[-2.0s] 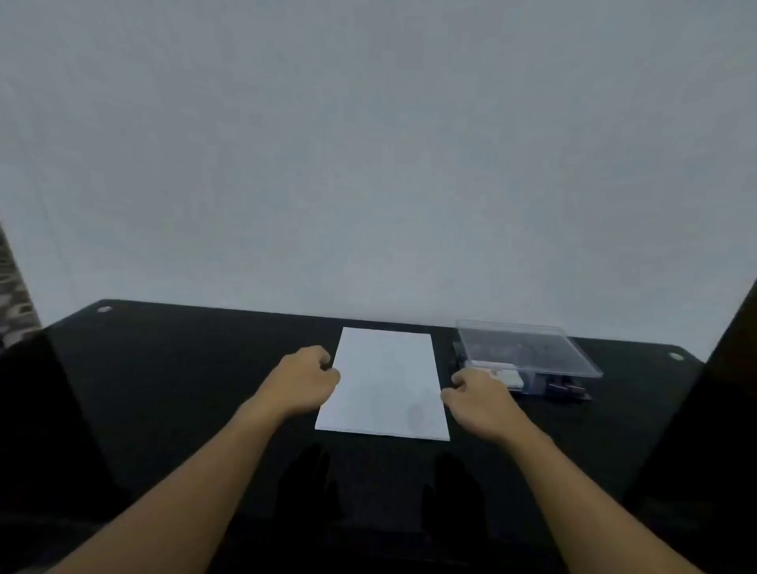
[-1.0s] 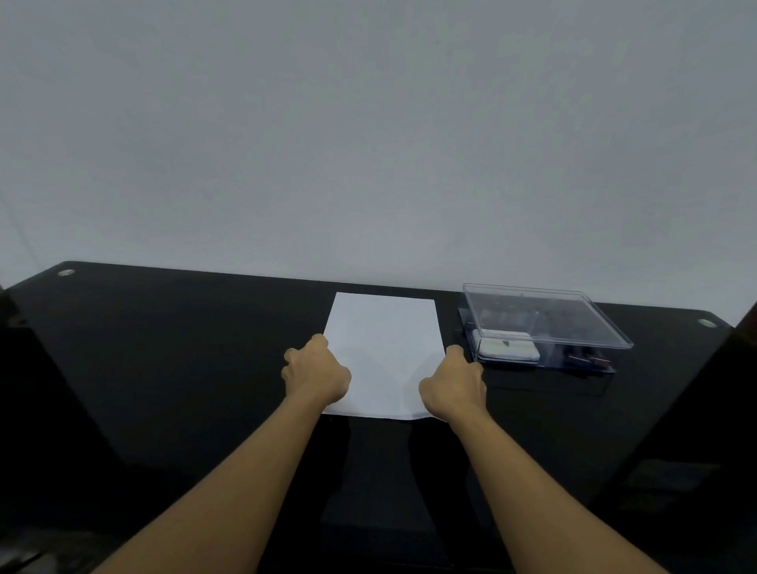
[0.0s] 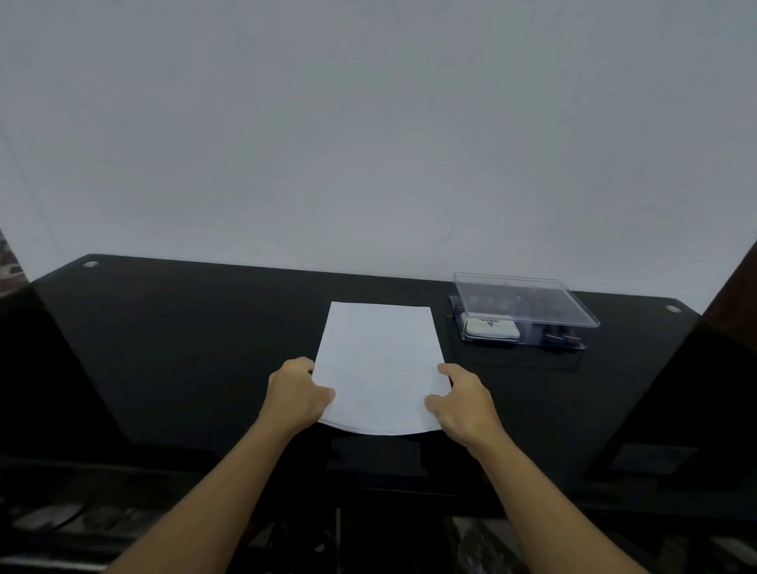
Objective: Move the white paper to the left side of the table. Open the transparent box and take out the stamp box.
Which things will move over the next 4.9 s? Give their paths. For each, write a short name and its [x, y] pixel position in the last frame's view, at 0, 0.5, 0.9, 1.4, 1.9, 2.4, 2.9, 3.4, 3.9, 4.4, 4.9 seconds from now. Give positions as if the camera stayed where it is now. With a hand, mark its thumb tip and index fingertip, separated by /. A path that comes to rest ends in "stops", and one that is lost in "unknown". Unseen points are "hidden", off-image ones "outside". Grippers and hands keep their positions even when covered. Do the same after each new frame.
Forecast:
stack of white paper: [380, 365] [389, 394] [389, 391] stops
transparent compartment box: [517, 320] [517, 320] [517, 320] [517, 320] [517, 320] [515, 320] [524, 336] [547, 378] [561, 399] stops
transparent box lid: [520, 298] [520, 298] [520, 298] [520, 298] [520, 298] [516, 298] [526, 313] [553, 355] [571, 377] [570, 376] [555, 318]
white Artline ink pad: [491, 328] [491, 328] [491, 328] [491, 328] [491, 328] [491, 328] [500, 342] [523, 394] [540, 419] [528, 416] [528, 416]
left hand: [327, 390]/[323, 383] [340, 475]/[327, 391] [337, 469]/[329, 385] [340, 468]/[327, 390] [423, 334]/[414, 321] [483, 305]/[477, 297] [493, 319]/[487, 308] [518, 372]/[504, 343] [539, 401]/[521, 365] [538, 372]/[515, 342] [495, 309]/[463, 273]
right hand: [434, 398]/[443, 364] [437, 476]/[453, 393] [444, 479]/[447, 396] [437, 476]/[449, 399] [503, 363]/[507, 340] [541, 308]/[549, 304] [553, 327]/[557, 318] [590, 379]/[597, 360] [614, 410]/[622, 385] [625, 373]/[633, 361] [636, 318]/[653, 292]

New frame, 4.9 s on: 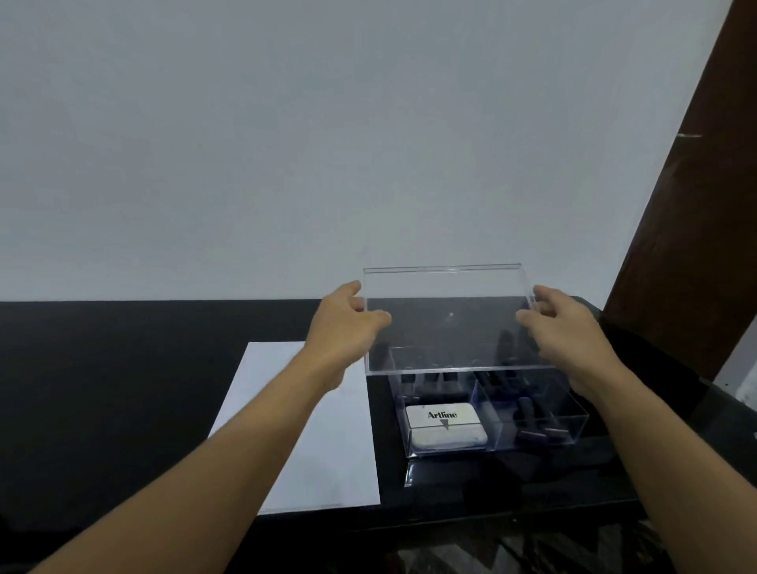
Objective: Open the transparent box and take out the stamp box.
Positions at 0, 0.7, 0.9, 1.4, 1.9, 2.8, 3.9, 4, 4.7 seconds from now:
transparent box lid: [452, 320] [242, 293] [198, 311] [158, 351] [152, 376] stops
left hand: [386, 316]/[357, 282] [128, 265]/[153, 288] [109, 309]/[114, 300] [66, 381]/[94, 344] [61, 392]/[91, 370] [162, 359]/[176, 336] [417, 401]/[414, 366] stops
right hand: [520, 311]/[535, 285] [340, 262]/[330, 282] [280, 306]/[291, 304] [203, 383]/[223, 334] [189, 404]/[223, 356] [283, 370]/[294, 340] [449, 380]/[453, 385] [448, 382]/[452, 388] [449, 386]/[439, 372]

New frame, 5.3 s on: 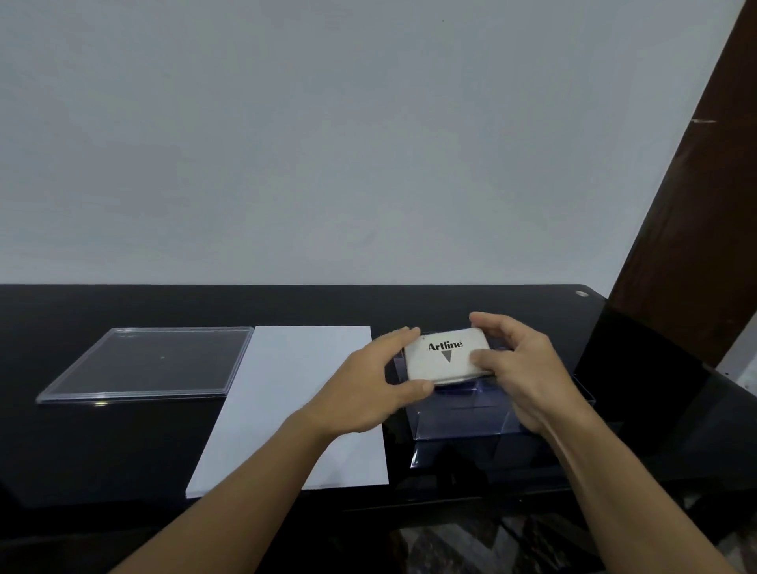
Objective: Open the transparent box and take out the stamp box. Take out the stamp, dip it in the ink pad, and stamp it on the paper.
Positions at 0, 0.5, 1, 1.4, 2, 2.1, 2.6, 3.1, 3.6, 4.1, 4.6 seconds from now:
white Artline ink pad: [447, 356] [291, 357] [156, 405] [146, 414] [153, 411] [154, 410] [147, 416] stops
black stamp with blue top: [414, 364] [414, 364] [414, 364] [414, 364] [414, 364] [414, 364] [414, 364] [414, 364] [414, 364] [414, 361] [425, 343]
left hand: [432, 380]/[417, 324] [254, 381]/[255, 331] [104, 420]/[121, 376] [93, 396]/[110, 381] [96, 385]/[115, 389] [95, 387]/[115, 389] [152, 340]/[166, 334] [343, 308]/[345, 299] [396, 354]/[393, 336] [401, 363]/[404, 346] [367, 353]/[366, 327]
right hand: [472, 360]/[467, 317] [309, 388]/[309, 324] [168, 420]/[171, 366] [161, 388]/[170, 364] [197, 373]/[201, 383] [201, 377]/[201, 384] [279, 340]/[276, 323] [420, 317]/[409, 310] [417, 349]/[409, 344] [413, 346]/[406, 339] [426, 335]/[418, 322]

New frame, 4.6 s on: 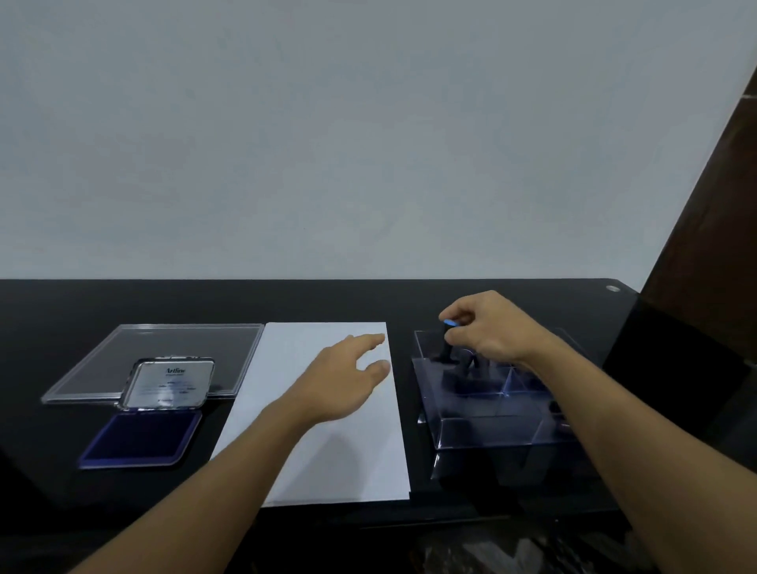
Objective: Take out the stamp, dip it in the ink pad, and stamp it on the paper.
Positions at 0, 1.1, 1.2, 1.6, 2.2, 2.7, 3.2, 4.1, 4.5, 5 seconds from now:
black stamp with blue top: [447, 343] [130, 408] [127, 411] [139, 417] [143, 416] [287, 357] [365, 357] [360, 365] [359, 365] [361, 333]
left hand: [384, 354]/[383, 326] [68, 443]/[74, 410] [70, 445]/[75, 412] [68, 445]/[76, 408] [71, 444]/[76, 411] [182, 366]/[194, 347] [291, 383]/[295, 366] [292, 391]/[296, 366] [290, 388]/[296, 363] [268, 367]/[275, 342]
right hand: [448, 334]/[439, 320] [121, 405]/[137, 407] [118, 410]/[129, 410] [124, 416]/[132, 414] [132, 425]/[139, 419] [280, 349]/[285, 355] [361, 350]/[365, 357] [356, 362]/[362, 364] [356, 360]/[360, 363] [359, 324]/[360, 334]

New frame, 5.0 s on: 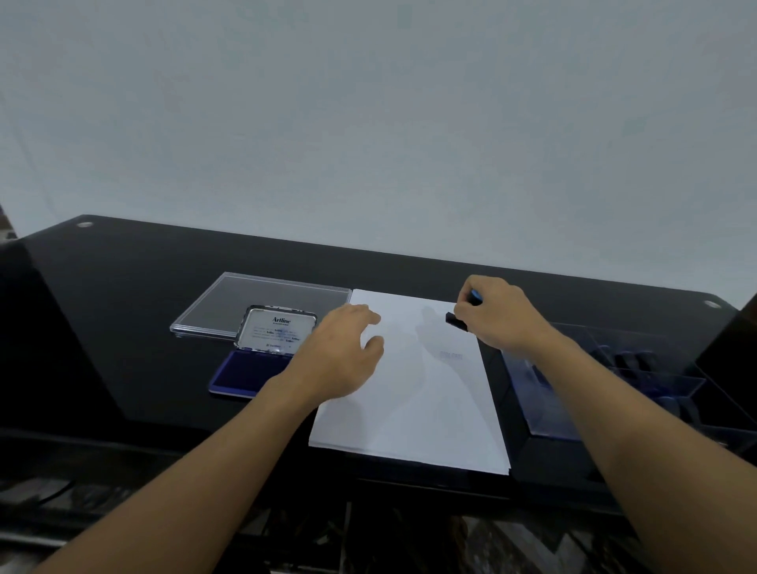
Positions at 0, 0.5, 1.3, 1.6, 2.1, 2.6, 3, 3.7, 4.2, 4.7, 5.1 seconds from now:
black stamp with blue top: [466, 311] [303, 336] [267, 358] [267, 356] [359, 337] [475, 338] [464, 350] [459, 354] [463, 346] [484, 324] [552, 328]
left hand: [377, 329]/[379, 308] [208, 349]/[214, 330] [190, 370]/[197, 350] [190, 367]/[196, 346] [247, 330]/[253, 308] [383, 332]/[381, 311] [385, 359]/[381, 353] [386, 361]/[388, 342] [386, 355]/[387, 332] [392, 338]/[393, 316] [439, 335]/[440, 316]
right hand: [465, 302]/[464, 311] [294, 336]/[303, 336] [254, 356]/[261, 357] [254, 353]/[261, 353] [352, 332]/[357, 337] [469, 332]/[473, 338] [463, 343]/[467, 349] [456, 347]/[465, 350] [464, 340]/[468, 343] [479, 318]/[481, 323] [541, 318]/[549, 318]

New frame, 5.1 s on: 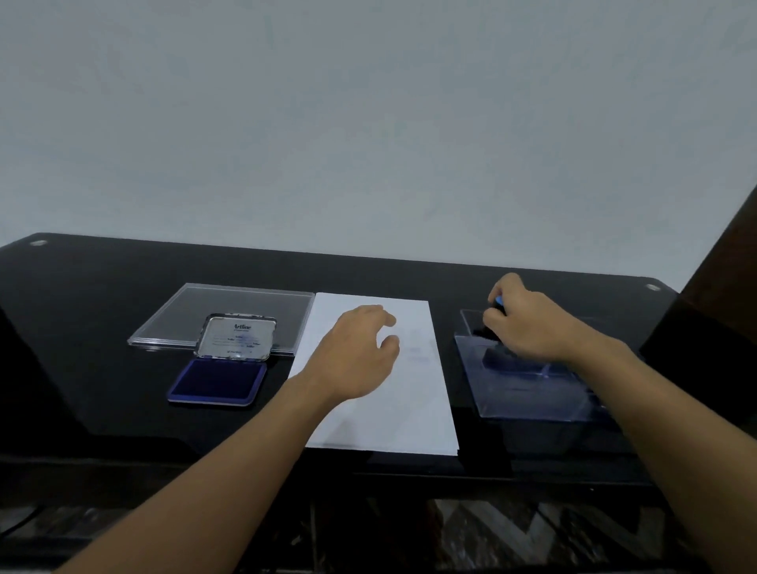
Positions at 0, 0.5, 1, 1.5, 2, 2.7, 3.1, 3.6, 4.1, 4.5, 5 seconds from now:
black stamp with blue top: [497, 317] [549, 373] [542, 391] stops
black stamp with blue top: [506, 345] [506, 345] [506, 345] [506, 345] [501, 345] [508, 332] [465, 319] [288, 341] [228, 363] stops
left hand: [393, 330]/[395, 313] [469, 343]/[469, 328] [470, 347]/[472, 336] [477, 330]/[473, 312] [472, 322]/[474, 305] [460, 319]/[462, 305] [350, 329]/[352, 311] [185, 360]/[189, 338] [158, 386]/[160, 360] stops
right hand: [486, 308]/[493, 308] [537, 359]/[527, 354] [531, 378]/[530, 373] [541, 317]/[531, 329] [508, 333]/[495, 332] [501, 323]/[505, 324] [460, 305]/[463, 313] [279, 338]/[292, 340] [217, 356]/[226, 357] stops

